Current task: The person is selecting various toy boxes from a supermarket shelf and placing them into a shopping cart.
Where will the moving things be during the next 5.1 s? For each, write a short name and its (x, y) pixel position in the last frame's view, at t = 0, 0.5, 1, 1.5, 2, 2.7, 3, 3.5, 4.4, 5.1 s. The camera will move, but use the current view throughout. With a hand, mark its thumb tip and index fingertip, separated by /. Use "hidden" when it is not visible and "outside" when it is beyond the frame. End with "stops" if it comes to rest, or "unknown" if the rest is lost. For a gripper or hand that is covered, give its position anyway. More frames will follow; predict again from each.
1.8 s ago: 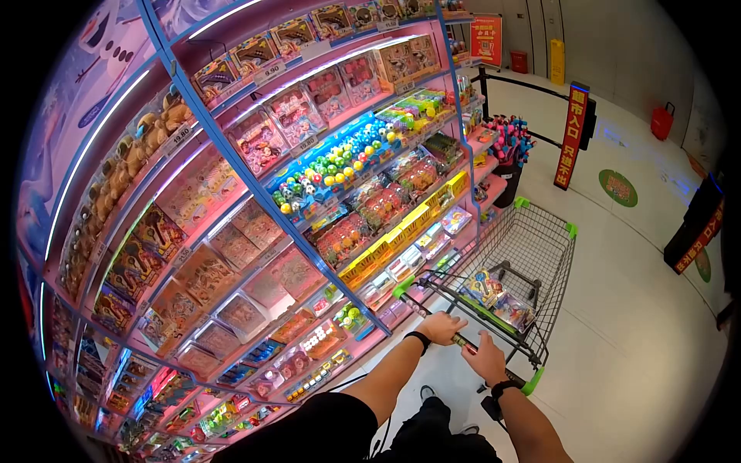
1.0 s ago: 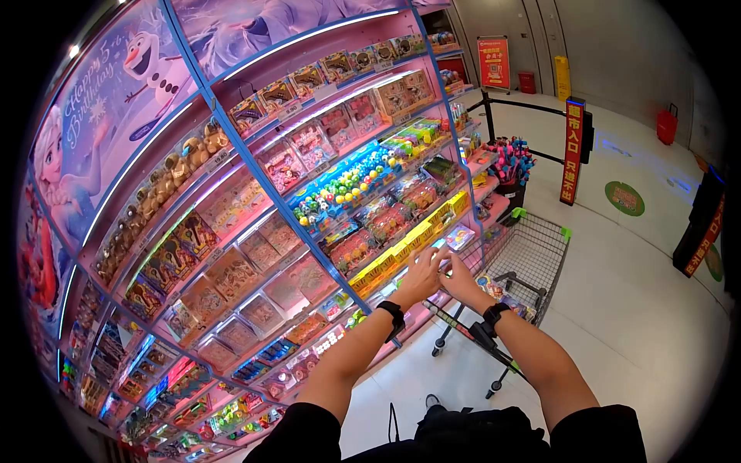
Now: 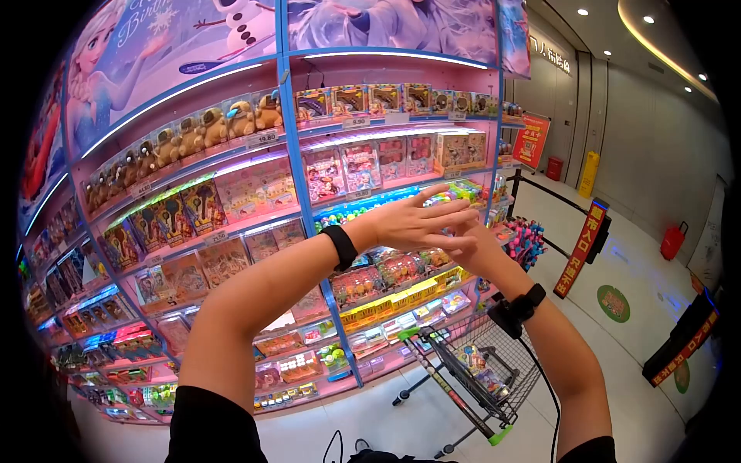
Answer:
purple toy box with purple pixel weapon: (313, 105) (313, 105) (313, 105) (313, 105) (313, 105) (314, 105) (314, 105) (313, 100) (329, 101) (380, 142)
left hand: (439, 234)/(473, 246) (319, 180)/(343, 187) (292, 184)/(312, 181) (314, 125)/(326, 116) (320, 95)/(317, 81) (323, 102)/(324, 87) (322, 102)/(325, 87) (324, 91)/(327, 76) (338, 90)/(337, 77) (330, 130)/(320, 122)
right hand: (444, 244)/(441, 221) (361, 195)/(357, 175) (356, 162)/(354, 150) (351, 117)/(345, 106) (347, 94)/(345, 83) (338, 101)/(340, 84) (339, 102)/(340, 84) (345, 97)/(345, 79) (341, 99)/(344, 90) (391, 133)/(392, 131)

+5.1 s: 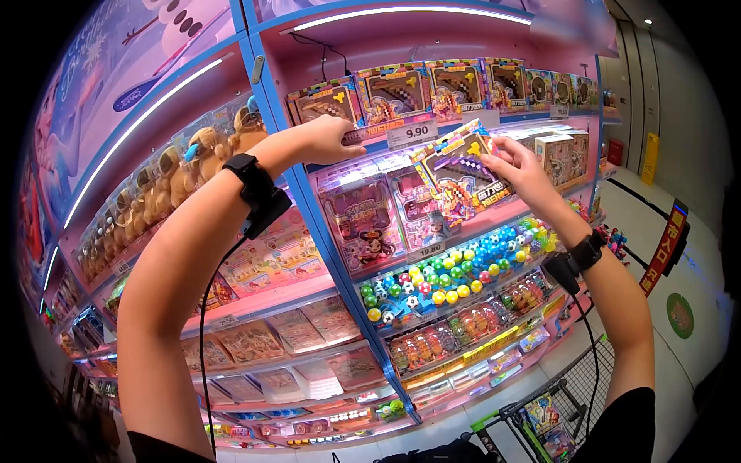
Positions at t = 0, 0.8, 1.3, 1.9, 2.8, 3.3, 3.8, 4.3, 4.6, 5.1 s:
purple toy box with purple pixel weapon: (463, 174) (467, 179) (464, 181) (465, 193) (478, 199) (431, 277) (424, 385) (424, 391) (405, 388) (381, 388)
colorful toy box with dark pixel weapon: (325, 106) (325, 109) (324, 107) (323, 108) (319, 107) (319, 123) hidden hidden hidden hidden
left hand: (364, 153)/(346, 139) (361, 152)/(351, 134) (356, 140)/(343, 124) (347, 135)/(345, 119) (367, 118)/(360, 113) (405, 277)/(399, 243) (408, 384)/(401, 360) (405, 387)/(394, 365) (385, 379)/(379, 364) (355, 396)/(368, 376)
right hand: (485, 157)/(482, 148) (493, 160)/(489, 149) (491, 165)/(486, 154) (490, 177)/(488, 163) (504, 187)/(502, 172) (457, 265)/(452, 253) (443, 379)/(436, 375) (444, 390)/(441, 381) (421, 402)/(422, 386) (394, 422)/(388, 402)

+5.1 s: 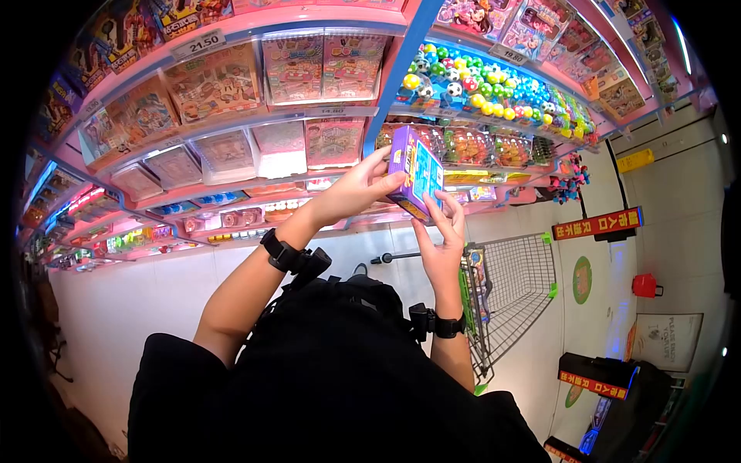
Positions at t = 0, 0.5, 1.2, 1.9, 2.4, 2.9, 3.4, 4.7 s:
purple toy box with purple pixel weapon: (415, 174) (394, 218) (360, 232) (355, 224) (369, 234) (368, 232) (372, 239) (441, 293)
left hand: (404, 174)/(405, 153) (353, 210)/(371, 191) (314, 206)/(327, 186) (306, 200)/(320, 186) (319, 209)/(327, 209) (325, 216)/(335, 196) (329, 245)/(340, 221) (470, 279)/(484, 269)
right hand: (416, 224)/(426, 194) (429, 263)/(440, 240) (382, 269)/(377, 258) (383, 262)/(383, 238) (402, 267)/(382, 256) (381, 284)/(393, 254) (386, 284)/(400, 260) (492, 315)/(488, 303)

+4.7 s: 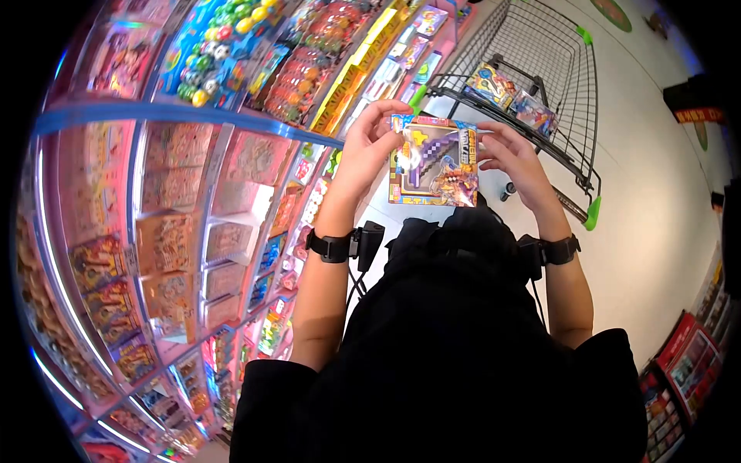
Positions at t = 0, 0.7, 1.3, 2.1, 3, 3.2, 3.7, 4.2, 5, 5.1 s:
purple toy box with purple pixel weapon: (433, 161) (574, 139) (543, 101) (488, 87) stops
left hand: (400, 140)/(407, 112) (526, 118)/(529, 110) (501, 114)/(501, 105) (440, 140)/(439, 132) (517, 122)/(517, 114) (507, 123)/(506, 117) (419, 147)/(417, 137) (371, 189)/(368, 177) (280, 214)/(280, 201) (272, 218)/(272, 204)
right hand: (486, 139)/(476, 128) (614, 149)/(606, 146) (576, 102)/(568, 103) (508, 84)/(510, 86) (551, 130)/(544, 129) (546, 128)/(540, 127) (500, 123)/(501, 109) (414, 151)/(406, 136) (311, 178)/(304, 153) (297, 177)/(288, 151)

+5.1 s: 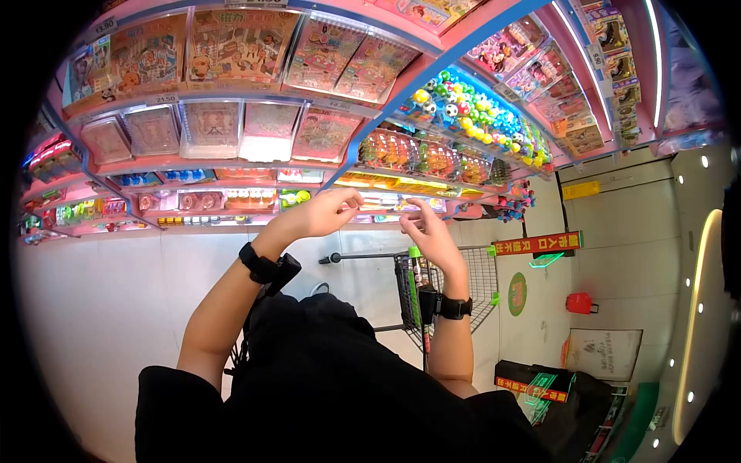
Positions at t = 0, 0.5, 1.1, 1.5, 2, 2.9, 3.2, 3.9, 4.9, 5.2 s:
pink princess toy box: hidden hidden (564, 96) (564, 96) (564, 96) (564, 96) (564, 96) (575, 108) (583, 112) (585, 115)
left hand: (354, 212)/(360, 204) (382, 171)/(386, 166) (473, 150)/(476, 143) (507, 147)/(511, 143) (514, 140)/(518, 136) (502, 149)/(504, 145) (501, 149)/(501, 144) (500, 152)/(502, 147) (534, 103)/(557, 91) (531, 98)/(553, 85)
right hand: (402, 224)/(408, 204) (463, 157)/(471, 140) (507, 147)/(511, 134) (525, 150)/(529, 138) (562, 78)/(580, 72) (565, 90)/(581, 80) (564, 92)/(580, 81) (576, 113)/(592, 103) (588, 115)/(605, 113) (592, 121)/(607, 122)

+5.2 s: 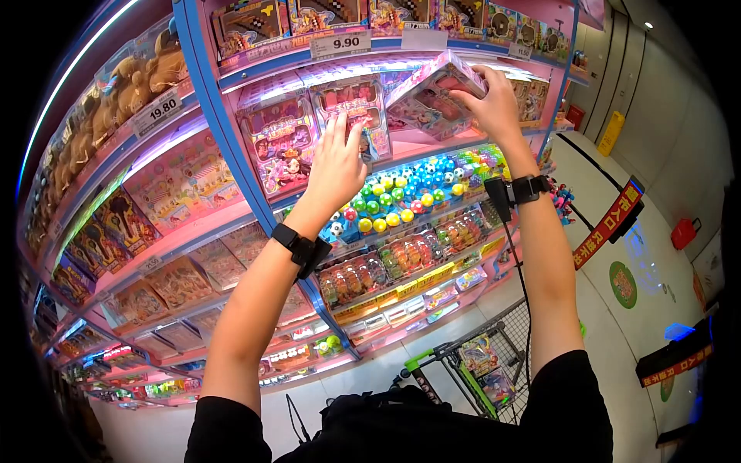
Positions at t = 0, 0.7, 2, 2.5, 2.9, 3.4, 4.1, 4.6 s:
wire shopping cart with green corners: (492, 365) (492, 365) (492, 365) (492, 365) (495, 393) (511, 384) (557, 354) (577, 331)
pink princess toy box: (438, 97) (458, 111) (383, 297) (372, 330) (358, 382) (352, 396) (444, 358) (479, 344)
left hand: (357, 160)/(359, 123) (363, 163)/(369, 131) (354, 292)/(357, 289) (343, 336)/(345, 330) (334, 394)/(337, 385) (322, 412)/(333, 401) (422, 378)/(422, 369) (464, 363)/(458, 357)
right hand: (454, 92)/(474, 68) (486, 112)/(505, 95) (427, 294)/(422, 286) (419, 343)/(420, 334) (426, 400)/(430, 380) (449, 379)/(451, 360) (502, 355)/(504, 336) (528, 334)/(528, 317)

